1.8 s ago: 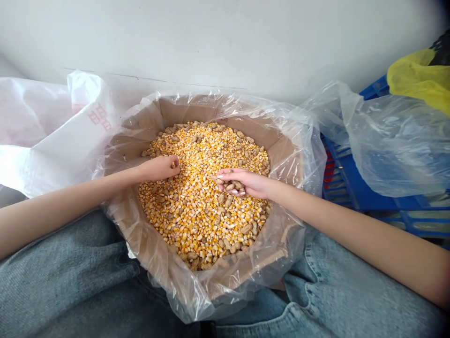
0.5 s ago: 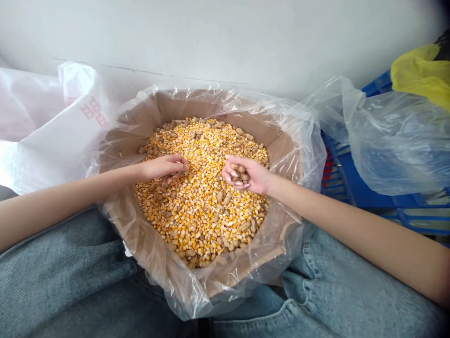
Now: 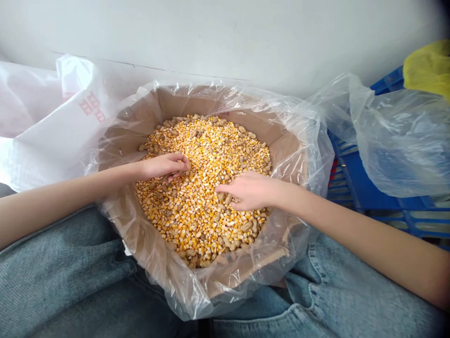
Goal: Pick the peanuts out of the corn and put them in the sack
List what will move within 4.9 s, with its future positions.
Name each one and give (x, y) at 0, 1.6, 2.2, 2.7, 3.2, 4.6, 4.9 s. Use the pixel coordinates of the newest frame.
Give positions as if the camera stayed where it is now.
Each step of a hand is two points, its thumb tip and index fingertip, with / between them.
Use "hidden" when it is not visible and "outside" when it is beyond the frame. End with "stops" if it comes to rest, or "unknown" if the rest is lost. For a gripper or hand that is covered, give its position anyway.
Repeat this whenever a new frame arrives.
handful of peanuts: hidden (236, 185) outside hidden hidden hidden hidden
right hand: (233, 203)/(218, 193) (218, 181)/(215, 177) unknown

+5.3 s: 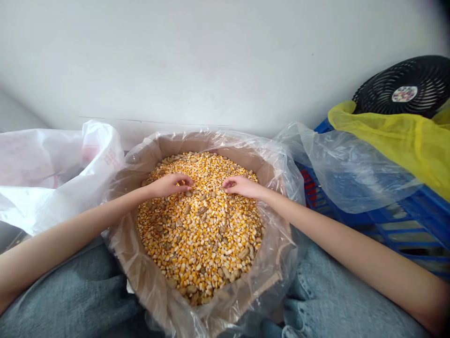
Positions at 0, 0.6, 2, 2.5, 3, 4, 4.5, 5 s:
handful of peanuts: hidden hidden (175, 174) (179, 179) (182, 184) (195, 207) (183, 197) (183, 182)
handful of peanuts: hidden hidden (228, 189) (206, 197) (222, 185) hidden hidden (231, 184)
left hand: (190, 188)/(194, 187) (190, 173)/(192, 172) (181, 162)/(177, 171) (194, 210)/(183, 210) (189, 177)/(185, 181) (199, 213)/(198, 210) (194, 195)/(198, 196) (185, 173)/(190, 176)
right hand: (227, 191)/(223, 188) (222, 181)/(220, 181) (221, 176)/(226, 185) (206, 200)/(200, 198) (215, 173)/(213, 178) (211, 218)/(207, 222) (208, 211)/(209, 210) (225, 176)/(228, 182)

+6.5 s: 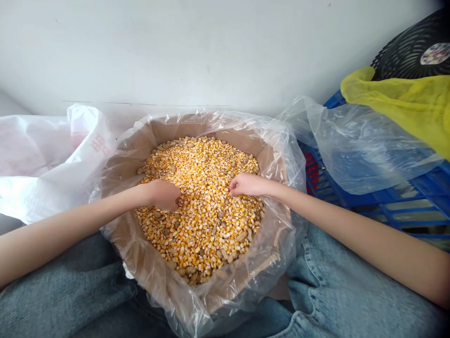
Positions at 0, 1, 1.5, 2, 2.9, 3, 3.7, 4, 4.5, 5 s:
handful of peanuts: (179, 201) (166, 157) hidden hidden (161, 164) (161, 163) (157, 160) (159, 155) hidden hidden
handful of peanuts: hidden (245, 167) (234, 175) (234, 175) (242, 171) (242, 171) (242, 172) (245, 165) (232, 185) (235, 180)
left hand: (176, 206)/(172, 206) (170, 143)/(178, 153) (178, 166)/(173, 170) (166, 183)/(161, 185) (171, 151)/(171, 158) (174, 160)/(174, 163) (168, 152)/(163, 156) (166, 146)/(165, 148) (174, 172)/(178, 173) (166, 189)/(162, 190)
right hand: (231, 195)/(231, 196) (235, 151)/(245, 165) (232, 179)/(229, 174) (230, 180)/(230, 178) (230, 158)/(233, 168) (227, 165)/(226, 169) (224, 163)/(227, 167) (235, 156)/(235, 160) (228, 192)/(225, 194) (228, 205)/(227, 200)

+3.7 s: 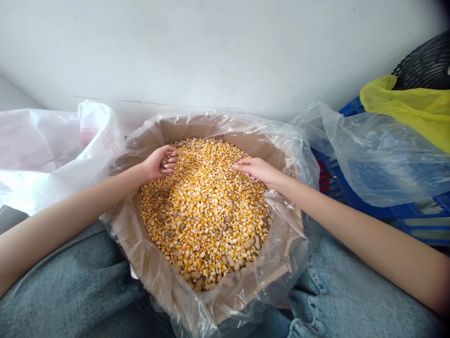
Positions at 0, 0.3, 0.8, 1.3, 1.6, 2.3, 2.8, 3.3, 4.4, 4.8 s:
handful of peanuts: (167, 161) (169, 156) hidden hidden hidden (165, 163) (168, 168) (170, 186) (172, 165) (171, 173)
handful of peanuts: (252, 177) (257, 170) (242, 189) (246, 184) (247, 181) (252, 173) (244, 187) hidden (251, 178) (241, 181)
left hand: (178, 153)/(173, 157) (176, 146)/(176, 148) (182, 173)/(186, 174) (173, 190)/(168, 190) (177, 184)/(171, 186) (178, 150)/(177, 156) (182, 157)/(177, 168) (170, 194)/(174, 190) (177, 152)/(188, 163) (185, 165)/(185, 173)
right hand: (234, 167)/(236, 171) (247, 160)/(247, 165) (238, 197)/(234, 199) (236, 210)/(234, 204) (237, 204)/(239, 203) (246, 154)/(243, 166) (231, 176)/(237, 187) (232, 195)/(227, 189) (244, 162)/(243, 174) (231, 180)/(232, 185)

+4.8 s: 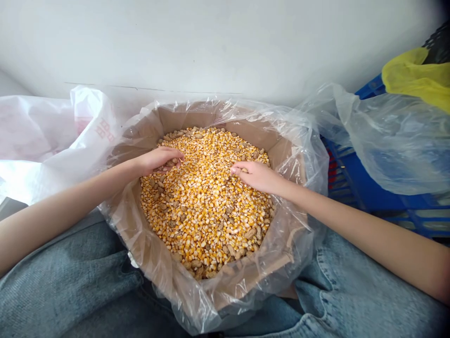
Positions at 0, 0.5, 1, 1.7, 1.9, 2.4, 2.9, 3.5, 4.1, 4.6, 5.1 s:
handful of peanuts: (243, 171) hidden hidden hidden hidden outside hidden hidden hidden hidden hidden
handful of peanuts: hidden hidden hidden hidden hidden hidden hidden hidden (238, 206) (248, 216) hidden
right hand: (233, 170)/(233, 175) (235, 180)/(236, 175) (234, 175)/(238, 173) (228, 169)/(232, 173) (223, 169)/(225, 173) outside/(18, 37) (147, 124)/(136, 118) (232, 213)/(227, 206) (233, 215)/(229, 210) (232, 205)/(238, 219) (227, 231)/(226, 224)

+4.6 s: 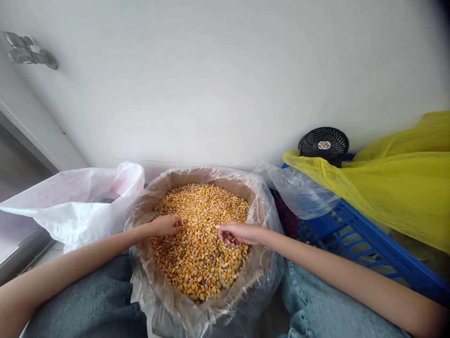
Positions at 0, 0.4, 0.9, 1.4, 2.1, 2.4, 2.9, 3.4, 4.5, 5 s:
handful of peanuts: (229, 238) hidden hidden hidden hidden (219, 249) (224, 230) hidden (224, 225) hidden
left hand: (181, 226)/(181, 229) (176, 229)/(176, 230) (182, 223)/(181, 225) (180, 223)/(179, 226) (173, 240)/(170, 239) (175, 232)/(173, 235) (183, 200)/(179, 210) (181, 236)/(180, 234) (183, 202)/(182, 217) (184, 237)/(185, 240)
right hand: (219, 230)/(224, 241) (217, 249)/(216, 248) unknown

